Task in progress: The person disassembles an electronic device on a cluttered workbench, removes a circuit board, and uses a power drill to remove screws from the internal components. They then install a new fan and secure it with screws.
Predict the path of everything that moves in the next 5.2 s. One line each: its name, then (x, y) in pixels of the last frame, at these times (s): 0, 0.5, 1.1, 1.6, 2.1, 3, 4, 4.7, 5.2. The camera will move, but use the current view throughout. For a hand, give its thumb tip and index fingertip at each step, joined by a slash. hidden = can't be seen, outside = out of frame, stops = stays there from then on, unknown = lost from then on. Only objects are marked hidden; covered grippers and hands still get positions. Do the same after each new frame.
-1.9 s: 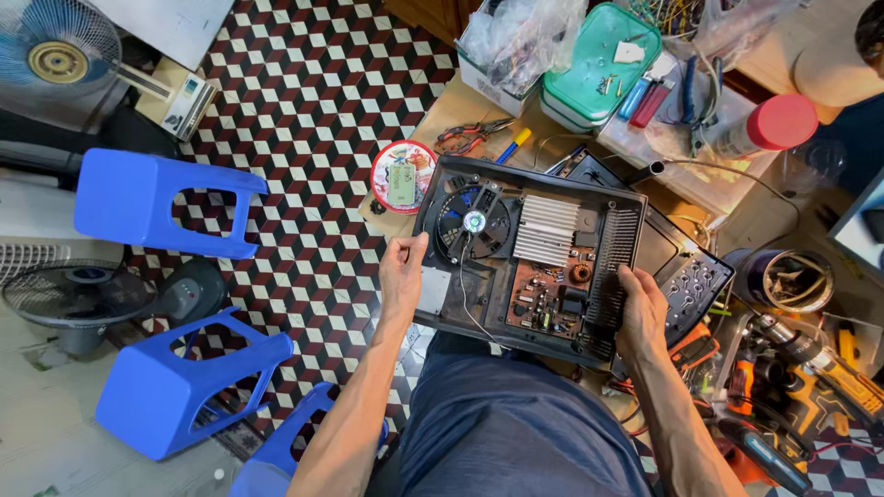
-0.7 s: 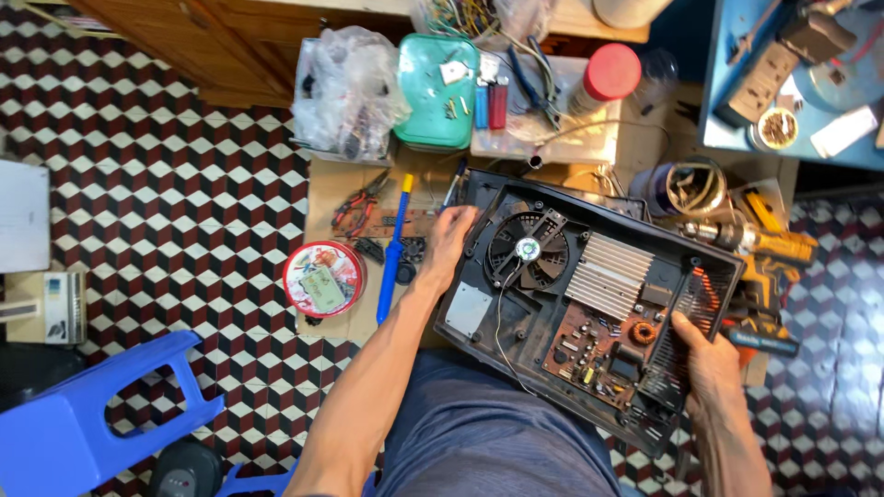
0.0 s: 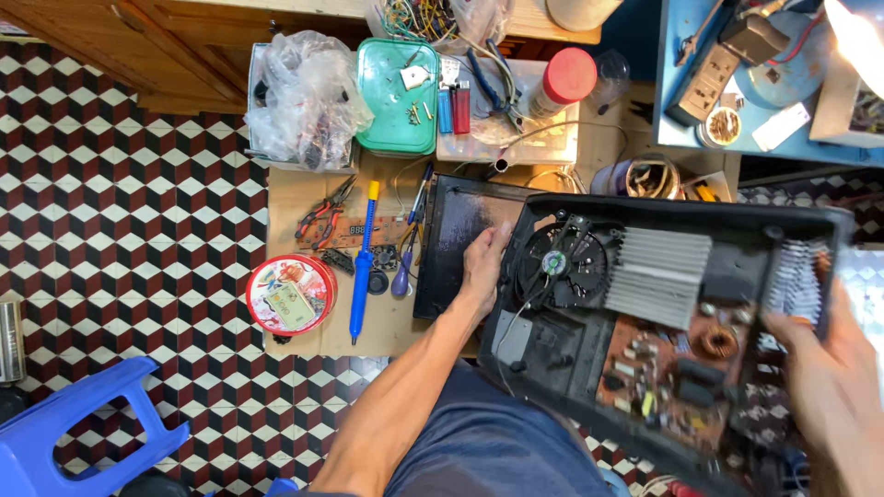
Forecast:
open black induction cooker base with fan and circuit board: (660, 334) (673, 342) (671, 344) (672, 352) (667, 370) (637, 356) (328, 345) (333, 338) (435, 280)
bunch of small screws: hidden hidden hidden (504, 248) (504, 248) (504, 248) (504, 248) (485, 219) (532, 269)
left hand: (504, 232)/(514, 236) (503, 233)/(517, 234) (486, 236)/(497, 240) (459, 209)/(453, 199) (476, 209)/(470, 205) (523, 243)/(528, 259) (197, 364)/(221, 369) (204, 346)/(235, 356) (334, 253)/(356, 265)
right hand: (764, 318)/(777, 272) (778, 336)/(805, 290) (771, 364)/(804, 330) (754, 390)/(776, 365) (737, 431)/(762, 411) (705, 407)/(717, 386) (524, 237)/(530, 235) (484, 237)/(485, 227) (610, 271)/(607, 266)

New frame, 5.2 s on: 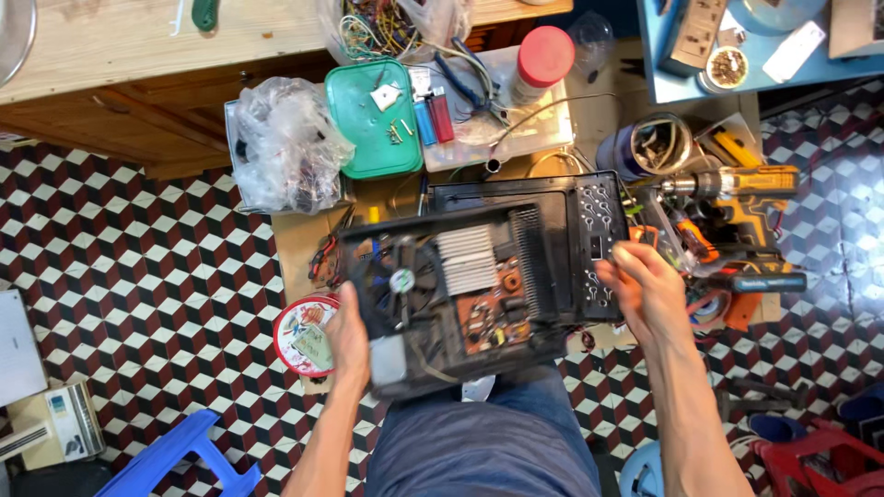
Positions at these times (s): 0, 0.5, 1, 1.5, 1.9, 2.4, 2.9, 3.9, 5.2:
open black induction cooker base with fan and circuit board: (449, 297) (524, 262) (535, 264) stops
bunch of small screws: (543, 269) (611, 322) (561, 314) hidden hidden hidden hidden hidden hidden
left hand: (344, 290)/(369, 295) (426, 239)/(437, 269) (504, 288)/(530, 294) (461, 286)/(478, 289) (436, 294)/(444, 285) (502, 261)/(505, 242) (482, 244)/(490, 237) (394, 62)/(422, 109) (391, 85)/(417, 129)
right hand: (625, 254)/(621, 248) (623, 330)/(617, 322) (555, 323)/(550, 313) (543, 326)/(541, 317) (492, 336)/(495, 328) (514, 238)/(479, 239) (519, 210)/(504, 216) outside outside

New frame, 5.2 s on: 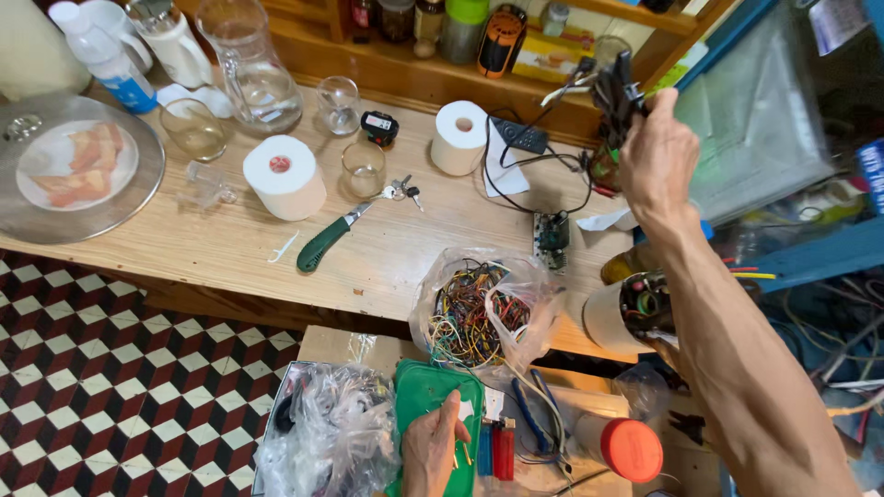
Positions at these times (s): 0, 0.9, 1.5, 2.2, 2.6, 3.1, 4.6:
round copper induction coil on black frame: (620, 99) (694, 326) outside outside outside outside outside
left hand: (454, 397)/(460, 442) outside outside outside outside outside outside
right hand: (642, 118)/(656, 113) (743, 304)/(760, 312) outside outside outside outside outside

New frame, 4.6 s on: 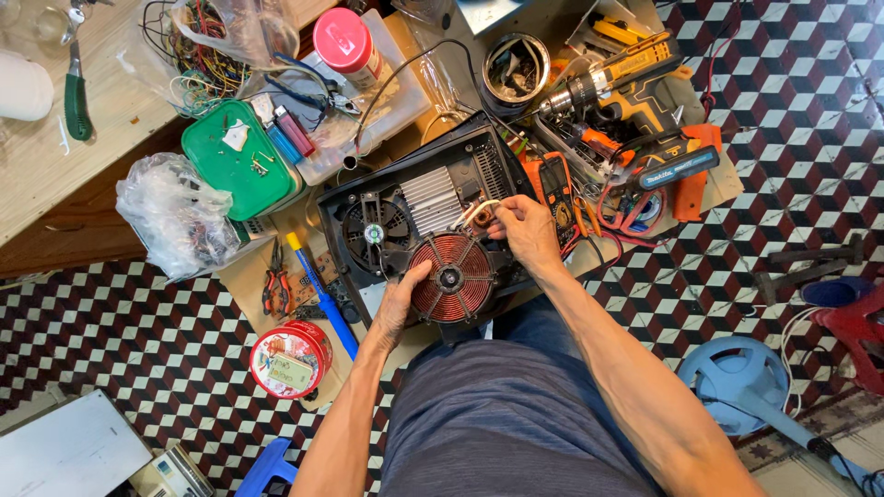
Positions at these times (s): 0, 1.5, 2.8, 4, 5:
left hand: (423, 265)/(437, 273) (428, 268)/(425, 303) (463, 230)/(463, 224) (462, 232)/(462, 224) (451, 219)/(447, 225)
right hand: (498, 208)/(495, 210) (494, 204)/(495, 197) (500, 212)/(497, 205) (481, 196)/(476, 184) (491, 207)/(489, 194)

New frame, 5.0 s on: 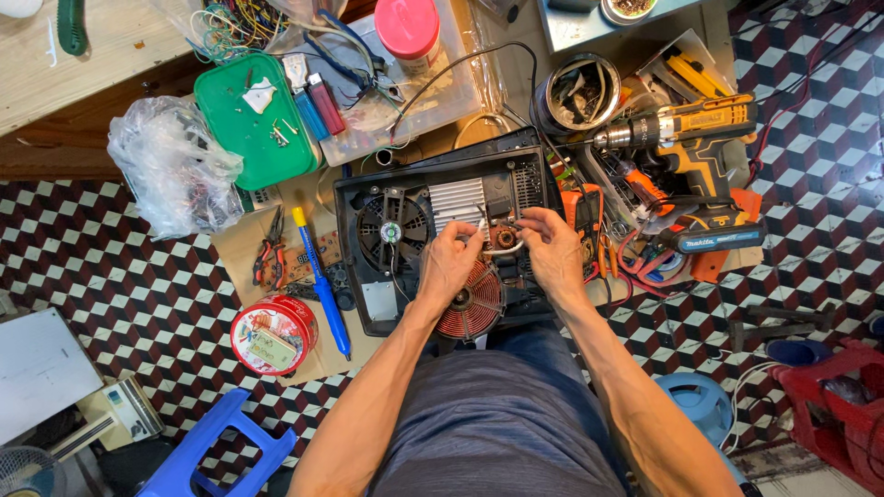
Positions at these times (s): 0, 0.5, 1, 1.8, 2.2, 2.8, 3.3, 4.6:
yellow and black cordless drill: (698, 135) (698, 135) (698, 135) (698, 135) (698, 135) (698, 135) (698, 135) (798, 182)
left hand: (481, 235)/(474, 236) (478, 233)/(474, 236) (474, 235)/(472, 242) (468, 233)/(461, 238) (469, 230)/(464, 237) (480, 230)/(480, 232) (480, 229)/(480, 236) (445, 215)/(458, 202)
right hand: (524, 229)/(523, 212) (525, 217)/(517, 198) (522, 225)/(524, 211) (535, 236)/(538, 221) (537, 236)/(539, 222) (524, 244)/(528, 231) (499, 229)/(503, 220) (752, 238)/(786, 216)

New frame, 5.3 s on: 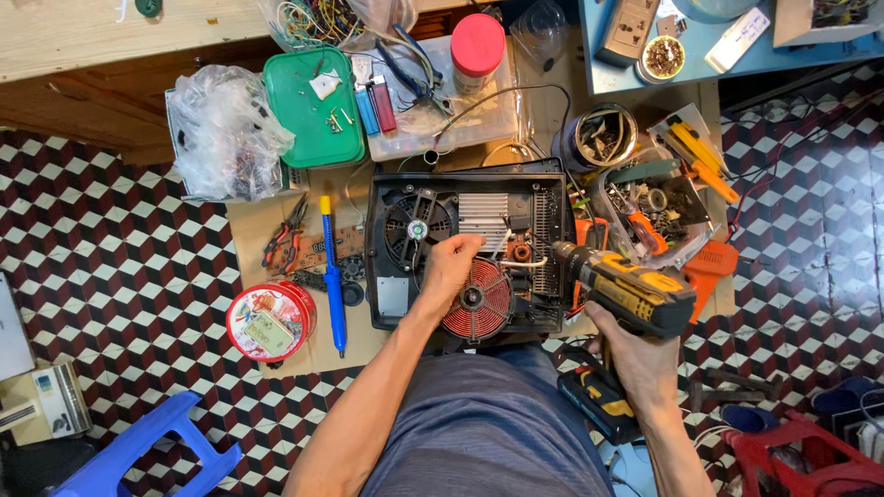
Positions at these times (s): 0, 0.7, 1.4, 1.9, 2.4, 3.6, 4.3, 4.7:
yellow and black cordless drill: (633, 297) (602, 280) (581, 269) (580, 251) (588, 249) (596, 267) (659, 295) (650, 290)
left hand: (476, 239)/(481, 240) (506, 242)/(497, 239) (494, 240)/(494, 241) (505, 236)/(498, 224) (516, 245)/(515, 234) (516, 240)/(514, 238) (524, 219)/(527, 205) (491, 222)/(486, 223)
right hand: (589, 305)/(598, 295) (570, 295)/(575, 291) (563, 294)/(573, 269) (559, 273)/(558, 245) (560, 274)/(561, 246) (564, 289)/(569, 279) (627, 301)/(614, 288) (619, 300)/(604, 286)

